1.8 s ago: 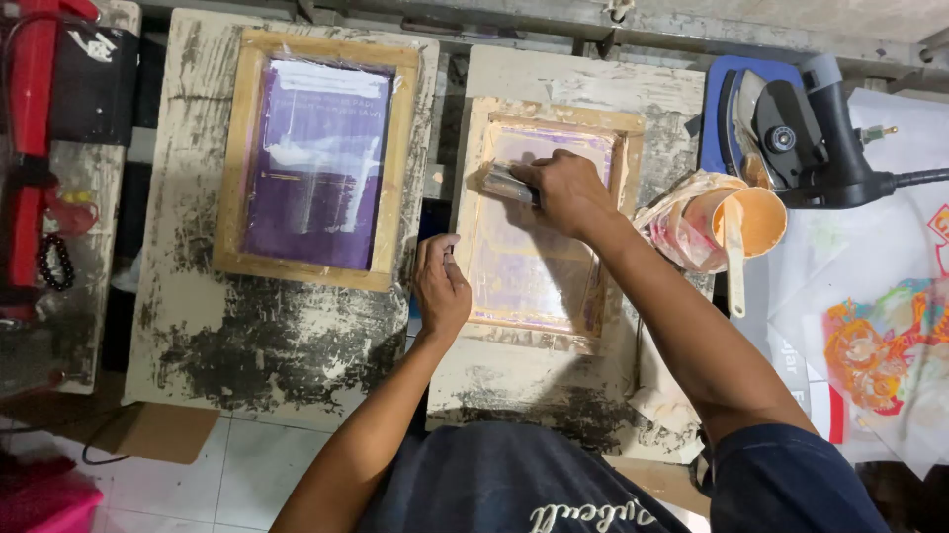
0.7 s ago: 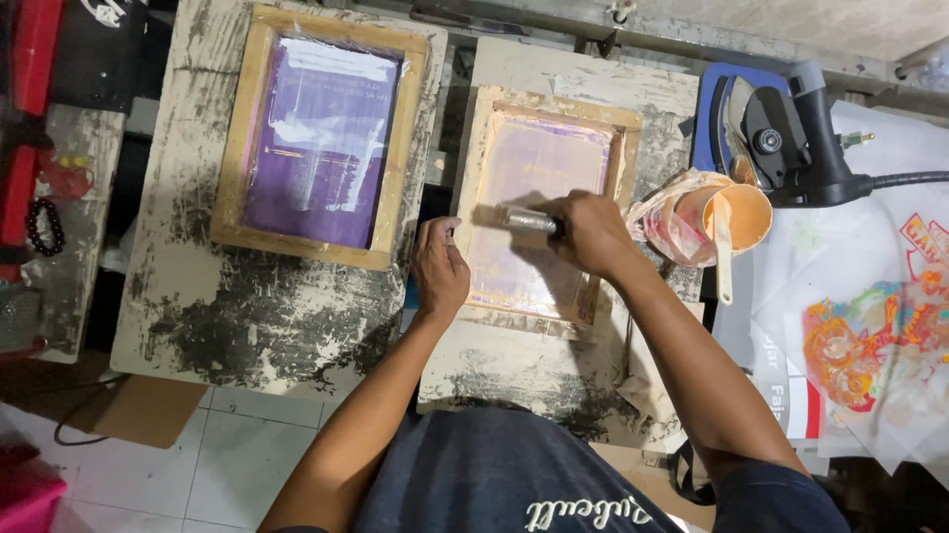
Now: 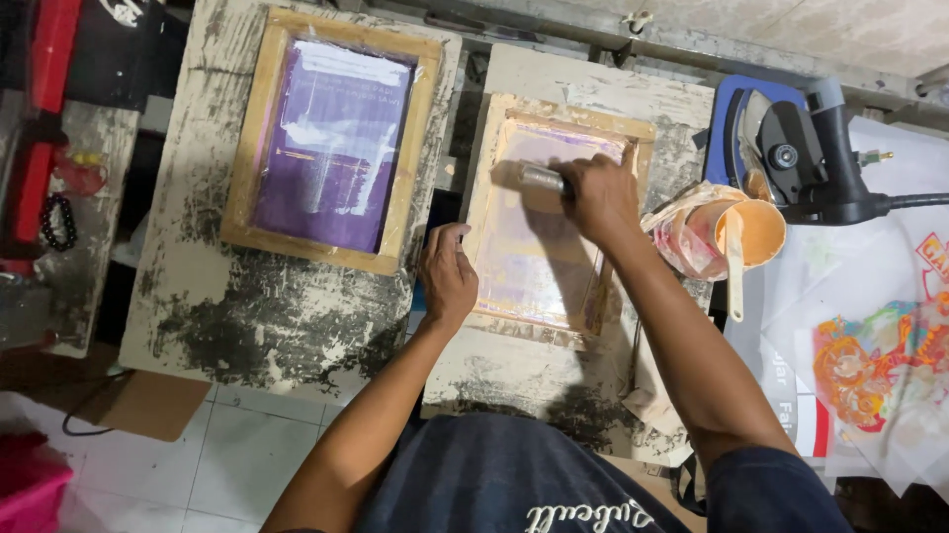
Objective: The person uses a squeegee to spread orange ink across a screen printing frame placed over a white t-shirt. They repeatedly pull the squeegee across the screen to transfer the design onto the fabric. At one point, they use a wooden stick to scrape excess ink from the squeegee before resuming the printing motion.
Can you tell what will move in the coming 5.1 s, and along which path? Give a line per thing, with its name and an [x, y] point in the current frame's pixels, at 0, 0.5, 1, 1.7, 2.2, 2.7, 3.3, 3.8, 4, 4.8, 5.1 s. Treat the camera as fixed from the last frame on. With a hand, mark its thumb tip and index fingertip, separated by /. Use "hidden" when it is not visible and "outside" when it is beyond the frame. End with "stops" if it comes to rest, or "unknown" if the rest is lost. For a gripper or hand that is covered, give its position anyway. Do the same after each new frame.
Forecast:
metal-handled squeegee: [558, 179] [554, 220] [555, 212] [545, 229] [547, 225] [556, 177] [557, 186] [561, 171] [556, 161] [554, 181] [552, 213]
right hand: [569, 197]/[563, 184] [562, 237]/[561, 227] [561, 230]/[553, 212] [553, 250]/[553, 239] [554, 240]/[554, 234] [563, 190]/[564, 184] [552, 194]/[551, 186] [564, 188]/[566, 180] [563, 172]/[563, 166] [544, 182]/[537, 172] [552, 223]/[543, 211]

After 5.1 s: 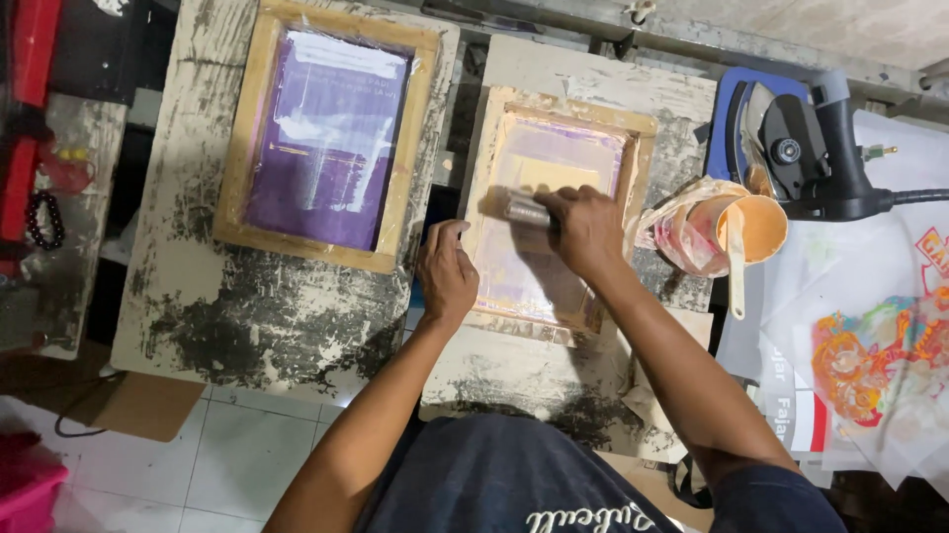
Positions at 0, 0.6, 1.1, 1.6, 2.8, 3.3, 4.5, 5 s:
metal-handled squeegee: [552, 212] [546, 198] [554, 184] [555, 183] [555, 217] [558, 146] [588, 182] [557, 181]
right hand: [552, 222]/[543, 210] [553, 213]/[559, 206] [553, 196]/[557, 190] [559, 197]/[560, 193] [542, 223]/[533, 206] [563, 160]/[564, 153] [587, 198]/[584, 173] [546, 195]/[546, 186]

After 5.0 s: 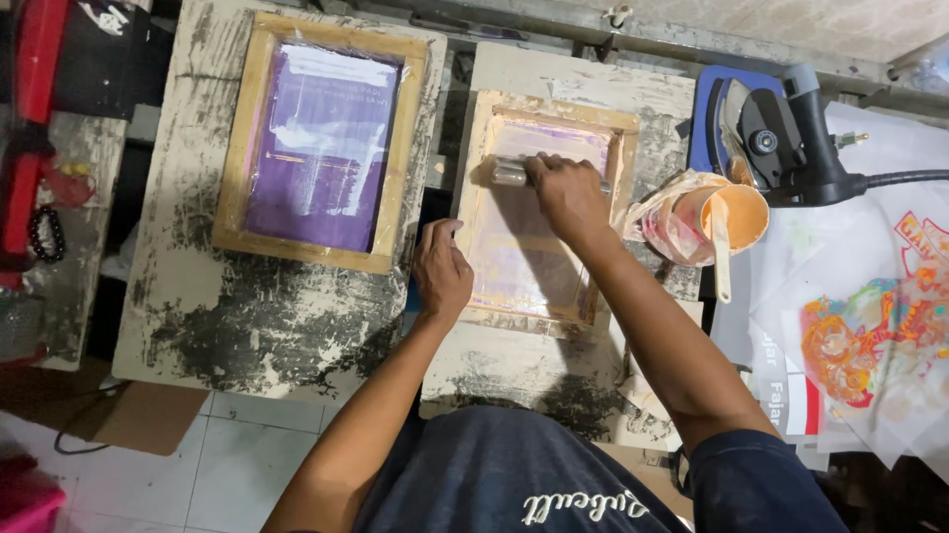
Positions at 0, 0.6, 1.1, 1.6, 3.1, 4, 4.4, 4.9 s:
metal-handled squeegee: [546, 175] [547, 173] [533, 188] [540, 180] [539, 178] [549, 140] [534, 231] [539, 186]
right hand: [535, 188]/[535, 180] [549, 192]/[555, 183] [536, 196]/[541, 189] [529, 188]/[528, 178] [532, 187]/[540, 184] [548, 147]/[547, 140] [540, 246]/[546, 239] [524, 185]/[521, 177]

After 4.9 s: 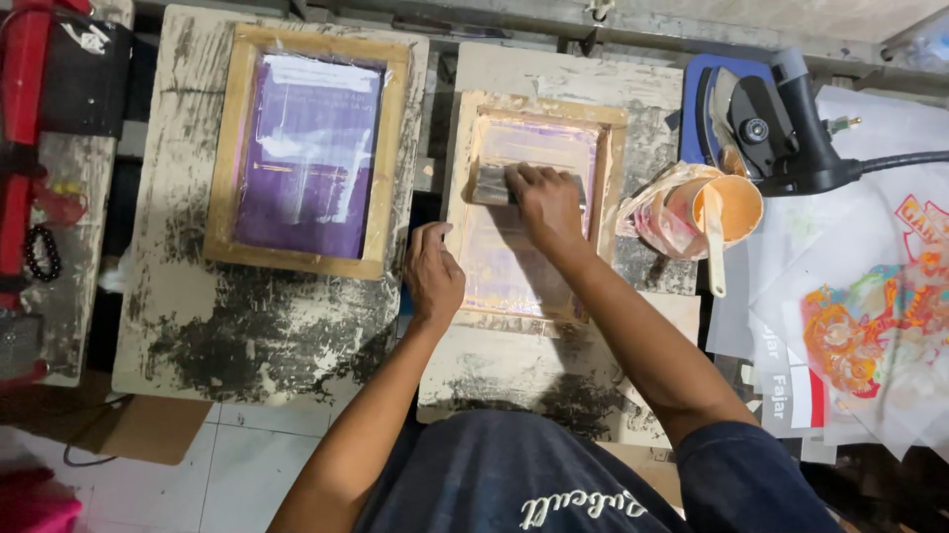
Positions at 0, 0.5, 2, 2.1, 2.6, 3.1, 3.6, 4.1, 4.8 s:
metal-handled squeegee: [528, 187] [528, 147] [528, 146] [524, 148] [518, 232] [531, 209] [524, 149] [516, 229] [528, 168]
right hand: [512, 186]/[509, 178] [536, 163]/[539, 155] [534, 155]/[537, 152] [533, 159]/[535, 153] [526, 247]/[534, 242] [517, 210]/[510, 202] [529, 160]/[532, 153] [527, 241]/[531, 235] [536, 185]/[539, 180]

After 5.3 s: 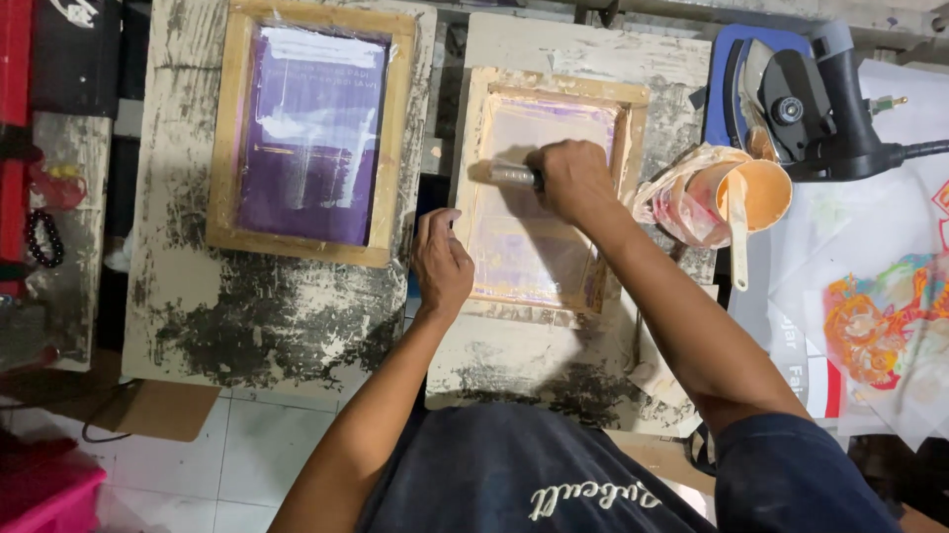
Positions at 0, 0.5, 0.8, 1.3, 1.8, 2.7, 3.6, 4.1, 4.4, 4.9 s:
metal-handled squeegee: [534, 175] [541, 165] [539, 204] [535, 125] [528, 217] [529, 128] [540, 167] [542, 119] [532, 131] [531, 225]
right hand: [543, 189]/[549, 183] [537, 178]/[536, 169] [528, 206]/[520, 200] [545, 143]/[549, 136] [537, 236]/[541, 227] [538, 143]/[541, 135] [522, 172]/[521, 163] [550, 134]/[553, 127] [541, 147]/[547, 136] [537, 241]/[542, 230]

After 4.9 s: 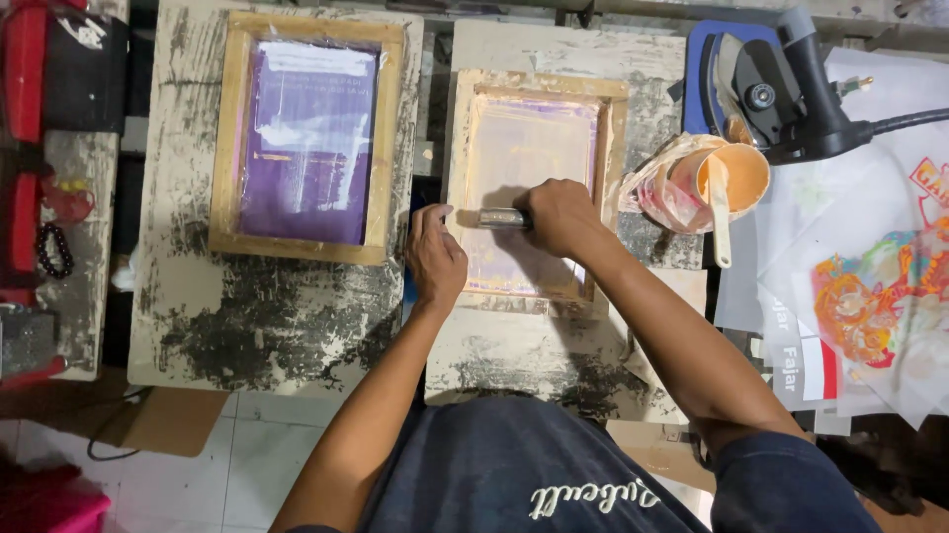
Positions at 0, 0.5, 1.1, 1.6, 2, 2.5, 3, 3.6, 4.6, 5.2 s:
metal-handled squeegee: [522, 218] [564, 195] [593, 217] [628, 203] [629, 168] [614, 175] [598, 189] [512, 214] [513, 198] [507, 196]
wooden ink stick: [719, 212] [719, 212] [719, 212] [719, 212] [719, 212] [719, 212] [719, 212] [719, 212] [645, 282] [607, 281]
left hand: [436, 231]/[452, 212] [477, 255]/[482, 239] [501, 326]/[502, 302] [500, 320]/[502, 303] [499, 302]/[502, 284] [502, 320]/[501, 303] [552, 341]/[543, 294] [491, 210]/[491, 206] [489, 186]/[456, 168] [486, 185]/[454, 161]
right hand: [528, 233]/[533, 222] [560, 176]/[568, 174] [613, 216]/[612, 216] [657, 206]/[655, 212] [660, 171]/[659, 175] [645, 176]/[647, 179] [638, 190]/[630, 190] [529, 347]/[525, 326] [703, 318]/[676, 295] [674, 310]/[662, 282]

